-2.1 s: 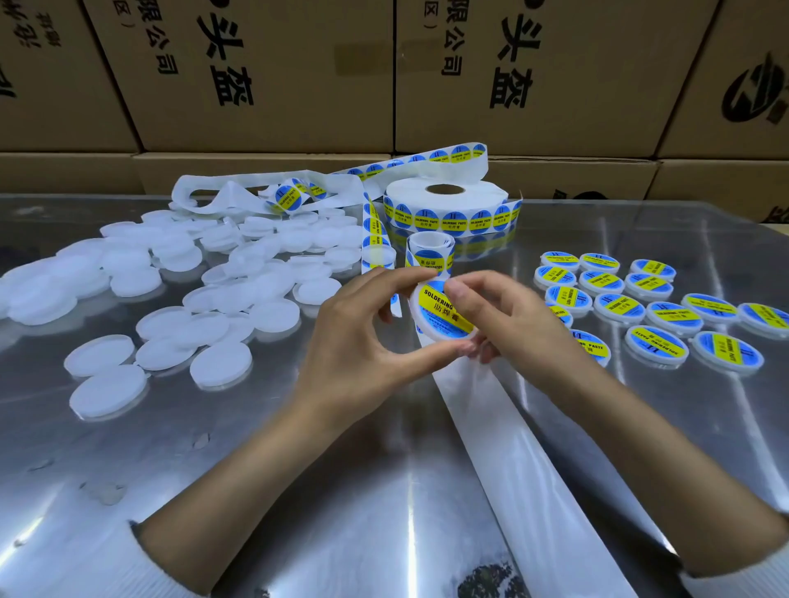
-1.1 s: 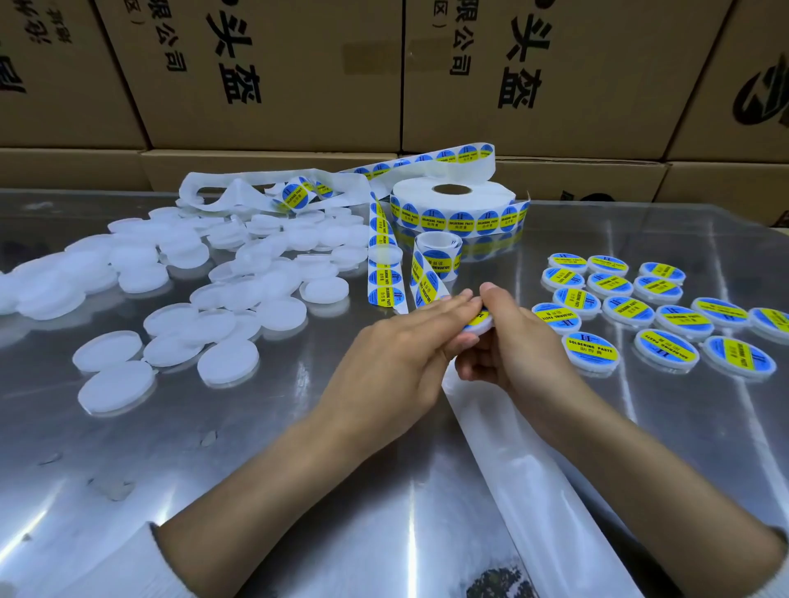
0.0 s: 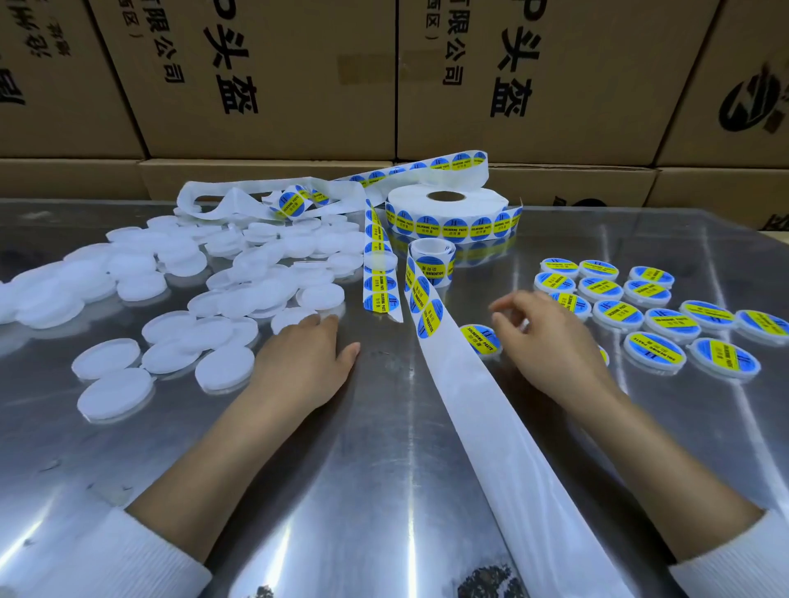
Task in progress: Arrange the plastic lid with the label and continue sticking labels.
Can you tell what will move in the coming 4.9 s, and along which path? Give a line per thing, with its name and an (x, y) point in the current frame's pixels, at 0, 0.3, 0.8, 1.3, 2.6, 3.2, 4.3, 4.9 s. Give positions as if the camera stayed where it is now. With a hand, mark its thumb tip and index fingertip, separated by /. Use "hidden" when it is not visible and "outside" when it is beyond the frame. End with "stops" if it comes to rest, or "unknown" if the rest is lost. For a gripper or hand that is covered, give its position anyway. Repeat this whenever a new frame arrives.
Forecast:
round plastic lid with label: (481, 340) (526, 314) (541, 315) stops
round white plastic lid: (295, 322) (339, 323) (385, 347) (380, 361) (384, 385) (384, 385) (437, 325) (441, 324)
long paper strip of blue and yellow labels: (478, 407) (478, 407) (475, 406) (499, 405) (501, 406) (473, 416) stops
left hand: (358, 338)/(333, 328) (377, 347)/(372, 339) (398, 355)/(400, 352) (388, 315)/(388, 328) (381, 274)/(388, 279) (429, 318)/(419, 288) (444, 361)/(431, 299) (447, 355)/(438, 286)
right hand: (490, 317)/(483, 316) (494, 334)/(518, 304) (443, 350)/(436, 349) (469, 358)/(443, 342) (459, 356)/(445, 336) (443, 311)/(414, 327) (449, 305)/(440, 318) (450, 302)/(454, 323)

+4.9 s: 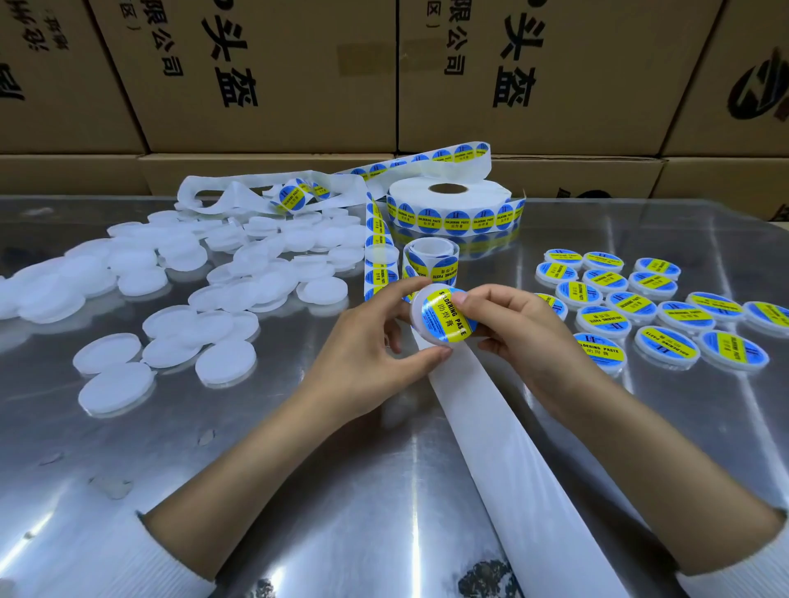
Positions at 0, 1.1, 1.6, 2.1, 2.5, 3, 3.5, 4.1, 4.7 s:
round white plastic lid: (441, 317) (444, 322) (443, 322) (438, 312) (439, 304) (459, 316) (416, 331) (429, 340) (435, 339)
left hand: (448, 349)/(439, 279) (438, 322)/(437, 297) (422, 318)/(434, 297) (415, 314)/(422, 288) (431, 316)/(427, 287) (443, 307)/(450, 301) (417, 282)/(428, 322) (476, 318)/(446, 339) (466, 341)/(459, 329)
right hand: (451, 295)/(455, 315) (447, 299)/(452, 315) (443, 300)/(451, 315) (490, 254)/(460, 277) (436, 301)/(435, 291) (483, 267)/(457, 356) (436, 292)/(440, 380) (450, 286)/(473, 369) (453, 282)/(484, 365)

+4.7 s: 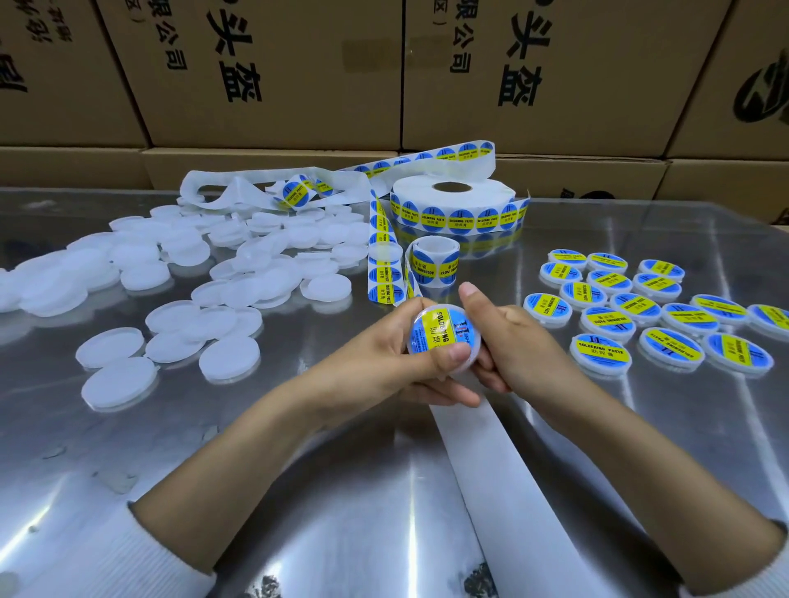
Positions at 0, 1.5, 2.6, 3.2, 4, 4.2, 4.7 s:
round white plastic lid: (444, 338) (505, 321) (571, 318) stops
round white plastic lid: (229, 358) (273, 342) (407, 338) (406, 364) (401, 366) stops
round white plastic lid: (240, 322) (287, 310) hidden hidden (337, 355) stops
long paper strip of blue and yellow labels: (469, 419) (469, 419) (510, 411) (520, 411) (487, 412) (502, 413) (488, 409)
left hand: (474, 340)/(466, 328) (374, 337)/(345, 310) (413, 341)/(402, 348) (415, 337)/(410, 326) (443, 355)/(444, 348) (433, 342)/(438, 341) (424, 293)/(417, 286)
right hand: (460, 280)/(491, 365) (510, 326)/(506, 317) (475, 352)/(454, 341) (473, 365)/(450, 356) (445, 362)/(438, 367) (458, 357)/(447, 358) (477, 289)/(472, 305)

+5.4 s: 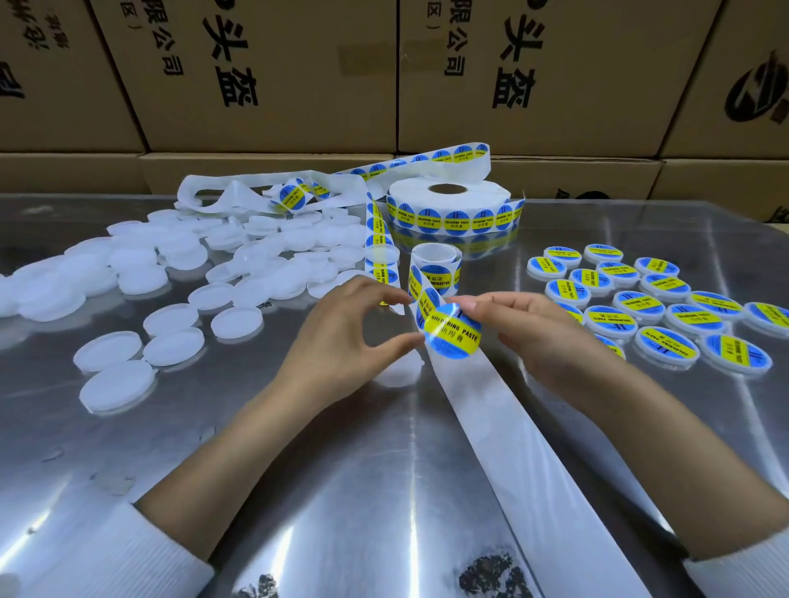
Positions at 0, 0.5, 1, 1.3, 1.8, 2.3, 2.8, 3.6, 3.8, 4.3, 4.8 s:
round white plastic lid: (396, 366) (410, 318) (437, 329) (439, 329) (436, 326) (451, 326) (463, 331) (490, 315) (471, 345) (516, 315) (545, 318)
long paper strip of blue and yellow labels: (482, 407) (482, 407) (482, 407) (482, 407) (482, 407) (482, 407) (482, 407) (482, 407) (482, 407) (482, 407) (460, 407)
left hand: (429, 343)/(412, 301) (432, 349)/(406, 291) (460, 364)/(433, 295) (464, 363)/(436, 296) (471, 356)/(433, 298) (480, 360)/(444, 293) (478, 350)/(471, 287) (424, 318)/(430, 301) (401, 339)/(380, 293) (419, 357)/(390, 306) (424, 341)/(420, 306)
right hand: (465, 301)/(447, 308) (471, 296)/(454, 304) (456, 310)/(439, 321) (450, 312)/(441, 324) (443, 310)/(448, 315) (429, 320)/(412, 312) (472, 265)/(420, 310) (498, 277)/(487, 334) (477, 302)/(490, 341) (477, 317)/(489, 327) (428, 346)/(412, 339)

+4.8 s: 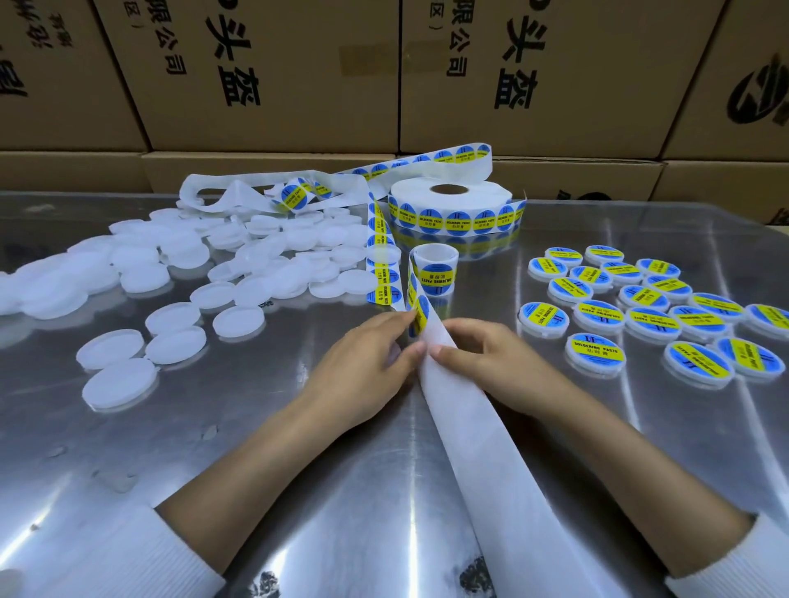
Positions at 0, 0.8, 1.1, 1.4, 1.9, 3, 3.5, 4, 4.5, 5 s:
round white plastic lid: (377, 358) (377, 358) (377, 358) (377, 358) (377, 347) (427, 323) (428, 332) (444, 345) (478, 330) (471, 320)
long paper strip of blue and yellow labels: (461, 407) (480, 403) (476, 414) stops
left hand: (426, 341)/(422, 306) (390, 285)/(395, 289) (416, 288)/(416, 291) (426, 306)/(418, 296) (408, 360)/(368, 329) (462, 344)/(427, 290) (460, 354)/(416, 305) (495, 380)/(457, 285) (494, 363)/(492, 332) (475, 354)/(487, 333)
right hand: (429, 346)/(414, 339) (479, 352)/(444, 341) (464, 287)/(453, 314) (444, 304)/(431, 316) (459, 290)/(456, 310) (433, 310)/(443, 324) (426, 326)/(450, 333) (436, 295)/(433, 362) (465, 280)/(449, 327) (472, 275)/(482, 336)

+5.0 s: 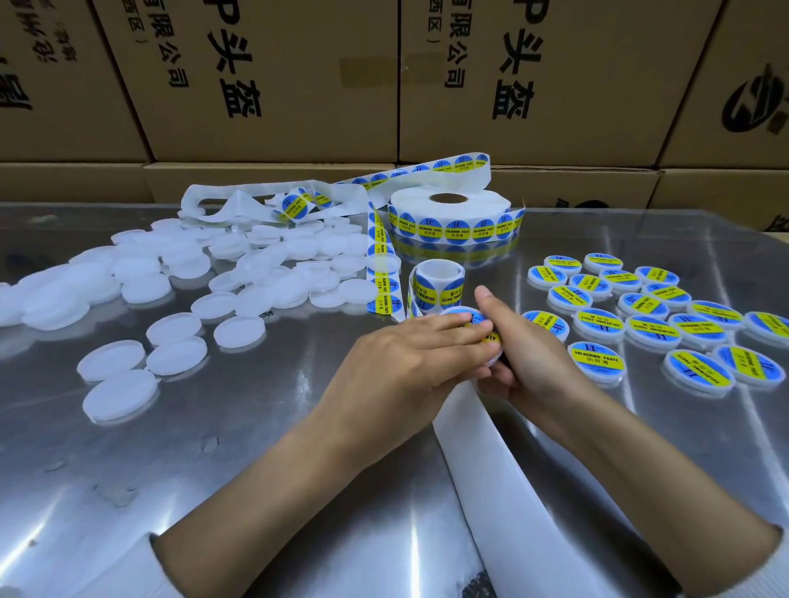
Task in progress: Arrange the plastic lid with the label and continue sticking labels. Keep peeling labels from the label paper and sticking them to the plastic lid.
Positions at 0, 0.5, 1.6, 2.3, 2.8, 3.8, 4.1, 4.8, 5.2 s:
round white plastic lid: (471, 330) (506, 377) stops
long paper strip of blue and yellow labels: (462, 419) (455, 407) (476, 392) (466, 390) (403, 400) hidden hidden (410, 343) (441, 368)
left hand: (475, 364)/(487, 343) (400, 350)/(445, 344) (481, 409)/(463, 335) (477, 383)/(480, 384) (412, 317)/(394, 316) unknown
right hand: (471, 286)/(482, 347) (495, 322)/(513, 343) (461, 303)/(468, 326) (436, 346)/(440, 324) (419, 324)/(421, 353) unknown

